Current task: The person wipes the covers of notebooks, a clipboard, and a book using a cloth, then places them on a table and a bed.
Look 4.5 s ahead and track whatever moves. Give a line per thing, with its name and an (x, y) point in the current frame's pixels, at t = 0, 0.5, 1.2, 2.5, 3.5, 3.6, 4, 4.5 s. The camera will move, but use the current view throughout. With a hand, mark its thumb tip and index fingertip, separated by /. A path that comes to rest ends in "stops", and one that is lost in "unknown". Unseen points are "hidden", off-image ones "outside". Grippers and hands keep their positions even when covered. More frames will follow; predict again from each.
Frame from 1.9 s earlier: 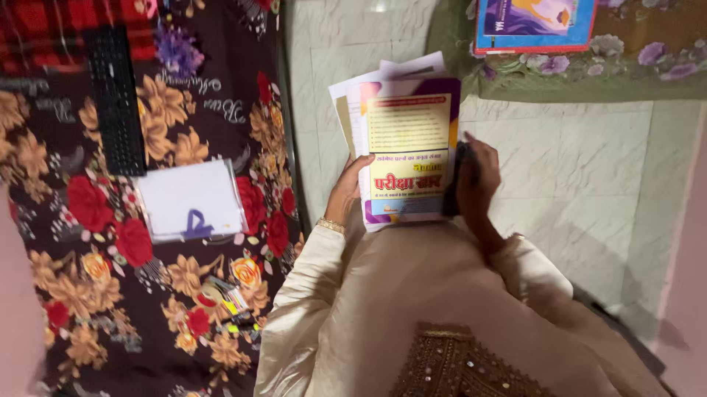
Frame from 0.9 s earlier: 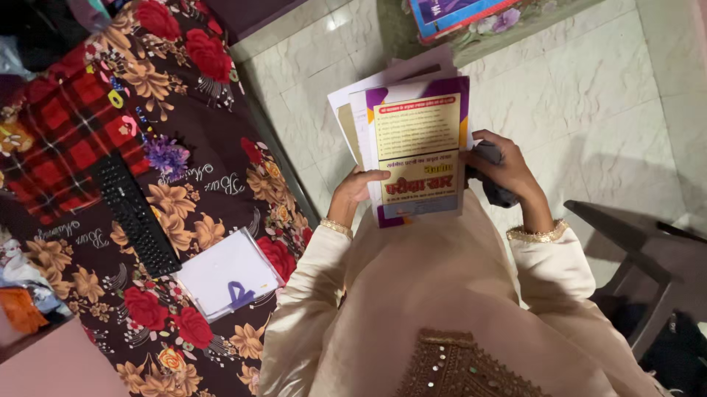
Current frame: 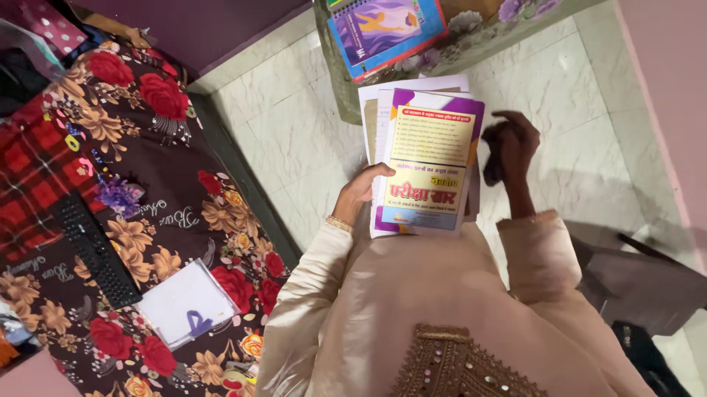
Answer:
purple and yellow Hindi book with loose papers: (424, 159) (446, 154) (457, 148) (439, 146) (416, 99) (410, 91) (393, 88) (396, 1)
grey cloth: (497, 154) (510, 196) (512, 190) (507, 185) (457, 160) (454, 154) (479, 130) (466, 63)
left hand: (389, 172)/(402, 160) (403, 171)/(411, 156) (407, 158)/(415, 145) (395, 174)/(402, 157) (382, 150)/(381, 131) (391, 134)/(379, 122) (365, 117)/(358, 103) (366, 59)/(348, 43)
right hand: (510, 132)/(497, 113) (472, 178)/(470, 158) (475, 166)/(467, 148) (469, 171)/(465, 150) (438, 130)/(431, 125) (436, 126)/(433, 113) (459, 96)/(456, 90) (452, 21)/(432, 34)

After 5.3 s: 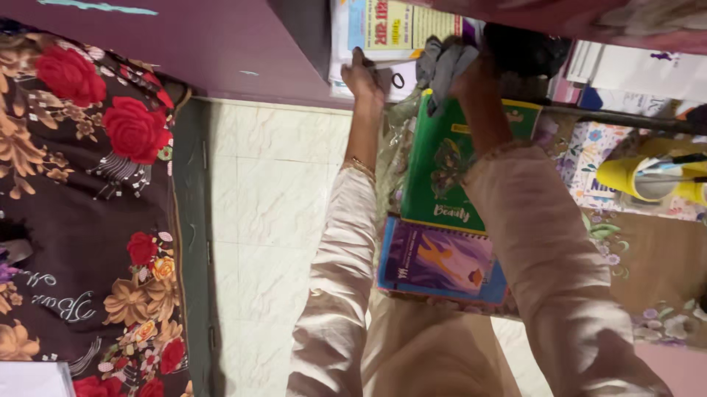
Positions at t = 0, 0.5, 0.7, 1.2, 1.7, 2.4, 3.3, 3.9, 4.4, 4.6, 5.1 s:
purple and yellow Hindi book with loose papers: (404, 25) (402, 22) (400, 18) (348, 39) (348, 39) (348, 39) (348, 39) hidden hidden hidden hidden
grey cloth: (444, 68) (448, 64) (454, 50) (459, 156) (425, 248) (255, 341) (133, 299) (63, 233) (58, 193) (62, 191) (104, 209)
clear plastic folder with white papers and blue handle: (35, 380) (35, 380) (35, 380) (35, 380) (35, 380) (35, 380) (35, 380) (35, 380) outside outside (45, 259)
left hand: (355, 46)/(359, 59) (350, 36)/(362, 24) (360, 25)/(368, 25) (407, 143)/(412, 135) (391, 237)/(393, 220) (229, 335)/(226, 311) (92, 318)/(84, 300) (90, 260)/(90, 252) (88, 233)/(81, 259) (89, 229)/(96, 250) (99, 263)/(97, 259)
right hand: (466, 34)/(444, 43) (469, 34)/(450, 39) (476, 16)/(456, 19) (483, 153)/(467, 140) (415, 218)/(407, 215) (235, 339)/(220, 322) (138, 300)/(113, 285) (63, 241)/(40, 228) (67, 196)/(37, 189) (75, 198)/(46, 185) (116, 219)/(89, 203)

